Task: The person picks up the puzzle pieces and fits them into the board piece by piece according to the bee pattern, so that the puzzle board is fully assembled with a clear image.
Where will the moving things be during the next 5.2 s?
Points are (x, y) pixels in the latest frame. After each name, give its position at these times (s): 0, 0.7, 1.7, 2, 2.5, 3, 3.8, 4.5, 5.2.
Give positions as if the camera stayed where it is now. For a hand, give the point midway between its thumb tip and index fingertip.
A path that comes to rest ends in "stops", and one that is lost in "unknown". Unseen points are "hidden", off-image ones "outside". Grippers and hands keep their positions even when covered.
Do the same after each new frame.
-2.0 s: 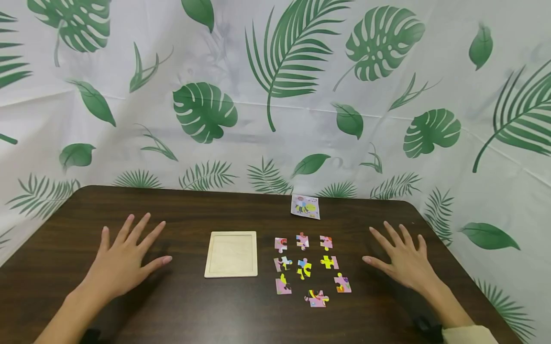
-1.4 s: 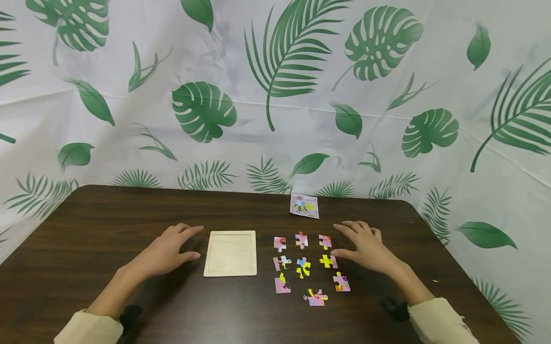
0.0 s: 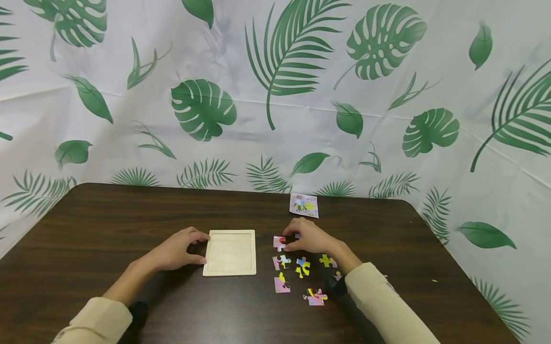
pink corner puzzle piece with red patch: (280, 243) (280, 243) (279, 246) (279, 246) (277, 242) (278, 242) (258, 237) (228, 244) (220, 240)
right hand: (286, 243) (286, 244) (285, 243) (285, 244) (284, 242) (285, 243) (266, 238) (236, 245) (228, 241)

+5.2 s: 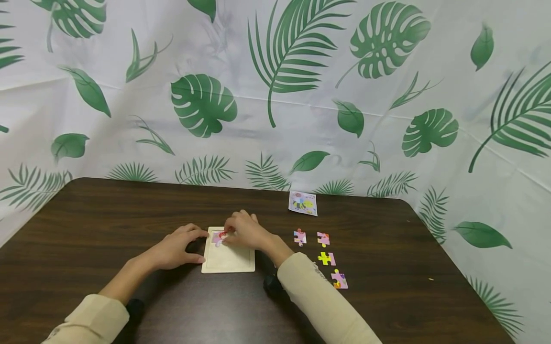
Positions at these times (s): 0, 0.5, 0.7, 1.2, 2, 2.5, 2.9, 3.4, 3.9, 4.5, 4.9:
right hand: (227, 239) (226, 238) (226, 238) (227, 236) (261, 229) (295, 228) (306, 233) stops

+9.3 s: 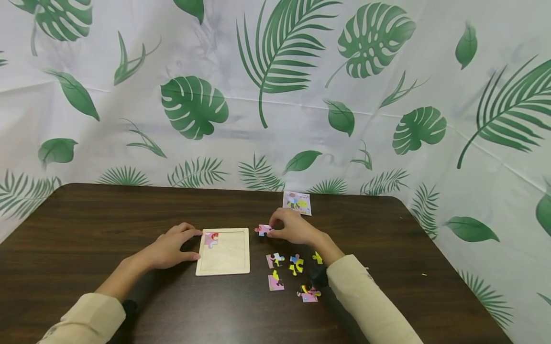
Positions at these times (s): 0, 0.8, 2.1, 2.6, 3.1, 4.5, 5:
pink edge puzzle piece with red tab: (264, 229) (230, 236) (224, 238) stops
right hand: (272, 232) (239, 239) (231, 240) stops

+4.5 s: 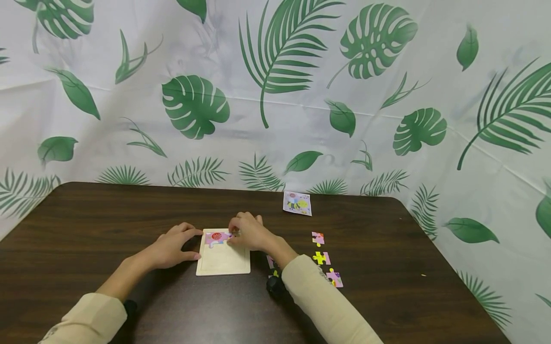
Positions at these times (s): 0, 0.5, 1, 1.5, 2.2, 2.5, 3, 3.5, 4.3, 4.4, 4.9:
right hand: (232, 239) (232, 238) (234, 235) (244, 230) (280, 225) (306, 227) (325, 234) stops

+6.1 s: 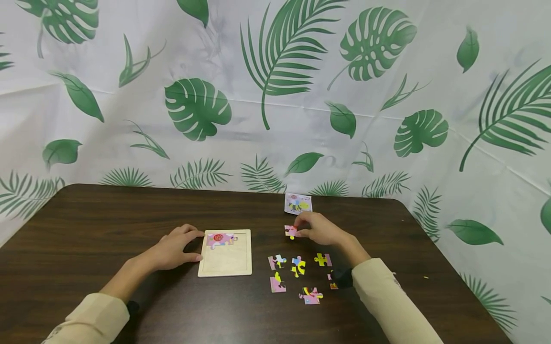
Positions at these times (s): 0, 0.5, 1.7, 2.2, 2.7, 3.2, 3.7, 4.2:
pink corner puzzle piece with yellow tab: (291, 231) (263, 234) (241, 239) stops
right hand: (298, 232) (269, 234) (248, 238) (247, 239) stops

